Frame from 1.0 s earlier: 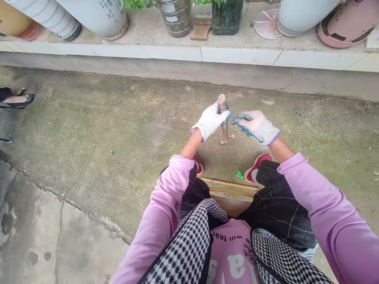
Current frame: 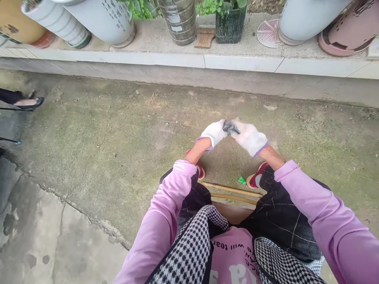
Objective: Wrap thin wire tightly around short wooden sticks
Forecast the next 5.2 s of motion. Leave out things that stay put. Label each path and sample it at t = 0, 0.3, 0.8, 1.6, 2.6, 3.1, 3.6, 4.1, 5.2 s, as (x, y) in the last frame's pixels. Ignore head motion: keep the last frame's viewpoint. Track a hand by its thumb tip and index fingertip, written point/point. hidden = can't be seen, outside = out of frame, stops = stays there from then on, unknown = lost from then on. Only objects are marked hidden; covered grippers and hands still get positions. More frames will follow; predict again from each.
long wooden stick wound with silver wire: (228, 127) (224, 124) (217, 126) (227, 163) (228, 161) (232, 154) (226, 165) (225, 163) (229, 167)
left hand: (234, 134)/(231, 128) (238, 113)/(233, 113) (222, 109)/(218, 111) (228, 162)/(222, 159) (227, 170)/(223, 166) (223, 168)/(223, 165) (225, 162)/(216, 163) unknown
right hand: (231, 132)/(229, 128) (237, 121)/(236, 119) (224, 140)/(229, 141) (220, 175)/(230, 174) (223, 173)/(231, 170) (232, 161)/(230, 157) (222, 174)/(225, 172) (224, 168)/(224, 166) unknown

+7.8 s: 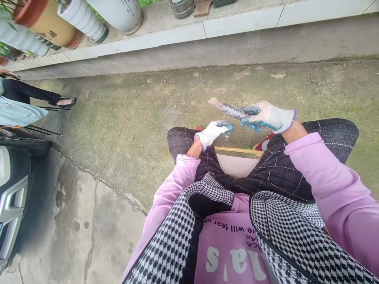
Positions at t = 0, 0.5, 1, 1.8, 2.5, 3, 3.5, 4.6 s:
long wooden stick wound with silver wire: (239, 114) (240, 116) (247, 104) (240, 136) (236, 124) (244, 101) (238, 134) (235, 120)
left hand: (233, 128)/(232, 128) (229, 134)/(231, 132) (229, 125)/(229, 125) (226, 130)/(227, 131) (230, 127)/(222, 129) (229, 127)/(230, 126) stops
right hand: (237, 123)/(235, 121) (242, 122)/(240, 119) (247, 112)/(247, 107) (248, 140)/(247, 141) (236, 136)/(239, 131) (240, 113)/(241, 107) (241, 139)/(244, 134) (237, 132)/(240, 127)

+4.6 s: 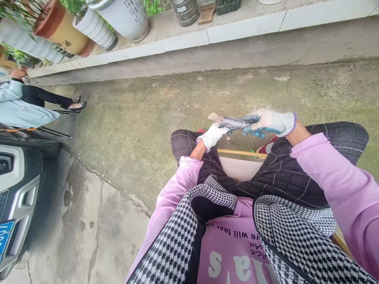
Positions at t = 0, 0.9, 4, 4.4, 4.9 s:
long wooden stick wound with silver wire: (238, 123) (242, 138) (242, 137) (244, 101) (244, 114)
small thin wooden stick with a little wire: (229, 140) hidden hidden hidden (221, 126)
left hand: (233, 129)/(231, 129) (232, 130)/(231, 129) (231, 128)/(230, 128) (236, 129)/(236, 130) (230, 108)/(229, 110)
right hand: (240, 135)/(243, 130) (246, 142)/(247, 136) (243, 143)/(248, 138) (235, 112)/(242, 108) (254, 118)/(254, 116)

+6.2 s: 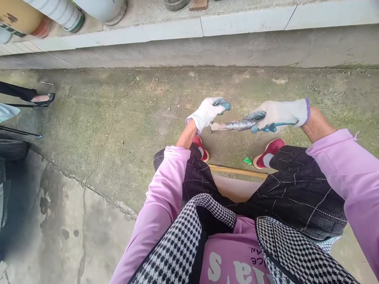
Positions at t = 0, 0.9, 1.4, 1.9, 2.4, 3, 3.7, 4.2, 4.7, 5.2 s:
long wooden stick wound with silver wire: (243, 125) (243, 131) (239, 98) (241, 120) (249, 119) (243, 99) (243, 107) (244, 104) (242, 107) (247, 90)
small thin wooden stick with a little wire: (212, 130) (225, 124) (225, 133) (221, 135) (216, 137) (221, 138) (216, 136) (223, 131) (223, 133) (216, 138)
left hand: (229, 109)/(227, 109) (233, 113)/(231, 113) (237, 115)/(234, 118) (229, 116)/(226, 118) (231, 116)/(228, 118) (237, 112)/(233, 113) (229, 111)/(230, 110) (231, 109)/(229, 112) (232, 111)/(231, 112) (237, 118)/(240, 121)
right hand: (247, 135)/(248, 130) (250, 136)/(249, 134) (235, 112)/(244, 107) (248, 127)/(253, 123) (256, 125)/(260, 122) (246, 116)/(248, 110) (247, 119)/(248, 115) (240, 118)/(248, 115) (240, 121)/(245, 117) (251, 105)/(255, 103)

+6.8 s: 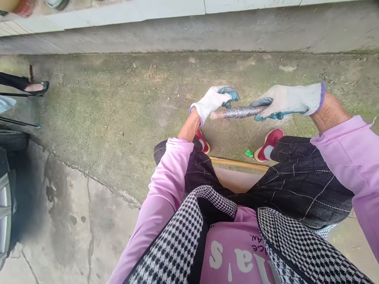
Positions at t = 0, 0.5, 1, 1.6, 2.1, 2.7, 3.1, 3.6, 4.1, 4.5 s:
long wooden stick wound with silver wire: (246, 111) (246, 91) (246, 117) (247, 85) (252, 106) (255, 58) (252, 99) (250, 70) (248, 100) (247, 111)
small thin wooden stick with a little wire: (222, 122) (225, 121) (226, 120) (228, 119) (222, 117) (233, 113) (219, 113) hidden hidden hidden
left hand: (236, 98)/(233, 98) (238, 108)/(240, 109) (238, 105)/(236, 106) (240, 93)/(241, 97) (233, 107)/(234, 107) (245, 100)/(239, 102) (238, 101)/(233, 103) (246, 100)/(238, 103) (231, 107)/(228, 111) (235, 103)/(236, 102)
right hand: (250, 124)/(255, 118) (255, 100)/(256, 98) (255, 124)/(258, 122) (246, 107)/(250, 99) (262, 112)/(264, 113) (250, 86)/(254, 78) (262, 108)/(265, 106) (247, 93)/(250, 87) (255, 109)/(259, 105) (253, 123)/(260, 119)

